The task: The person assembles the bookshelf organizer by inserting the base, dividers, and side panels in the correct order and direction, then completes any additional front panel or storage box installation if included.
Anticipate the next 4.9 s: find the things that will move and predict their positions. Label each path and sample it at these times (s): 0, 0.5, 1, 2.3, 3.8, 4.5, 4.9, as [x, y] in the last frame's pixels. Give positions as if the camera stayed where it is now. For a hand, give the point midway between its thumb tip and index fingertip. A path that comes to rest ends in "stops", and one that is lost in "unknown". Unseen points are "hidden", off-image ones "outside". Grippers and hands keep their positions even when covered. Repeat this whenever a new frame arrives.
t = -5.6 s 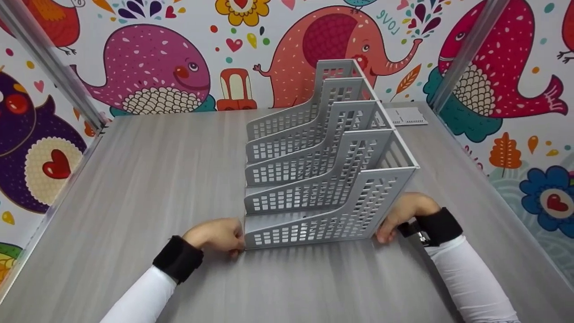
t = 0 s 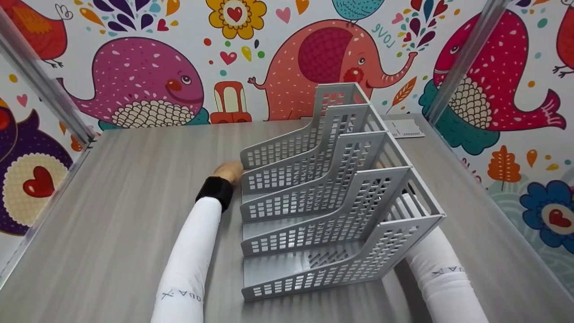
gray perforated file organizer frame: hidden [338, 198] [335, 196] [357, 183] [271, 180] stops
gray slotted base panel: hidden [301, 228] [301, 227] [284, 201] [219, 175] stops
narrow gray front panel: [401, 129] [401, 129] [401, 129] [401, 129] [401, 129] [376, 129] [377, 136]

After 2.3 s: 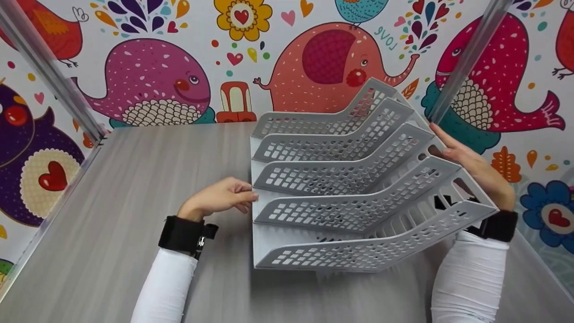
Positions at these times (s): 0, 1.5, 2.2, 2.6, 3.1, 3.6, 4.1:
gray perforated file organizer frame: [357, 179] [274, 176] stops
gray slotted base panel: [287, 197] [224, 171] stops
narrow gray front panel: [386, 125] [386, 125] [374, 127] [375, 133] [381, 146] [388, 164] [386, 177]
left hand: [256, 204] [226, 165] [242, 180] stops
right hand: [436, 138] [339, 181] [339, 149] [348, 150] [358, 173] [356, 183] [364, 194]

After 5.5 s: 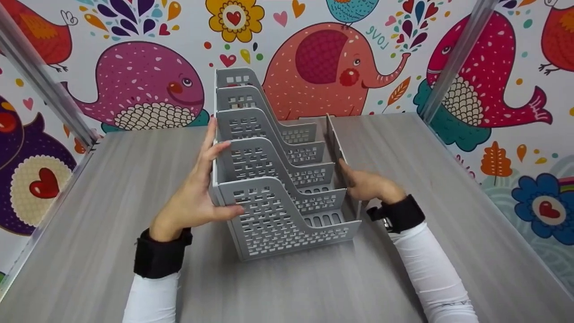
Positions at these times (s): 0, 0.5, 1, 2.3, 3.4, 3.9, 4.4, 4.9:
gray perforated file organizer frame: [272, 175] [272, 169] [273, 161] stops
gray slotted base panel: [222, 170] [222, 164] [223, 155] stops
narrow gray front panel: [343, 161] [347, 153] [342, 148] stops
left hand: [238, 180] [239, 174] [232, 163] [233, 164] [233, 165] [232, 164] [238, 166] [237, 166]
right hand: [344, 178] [355, 161] [349, 155] [347, 155] [349, 159] [346, 160] [344, 159] [342, 152]

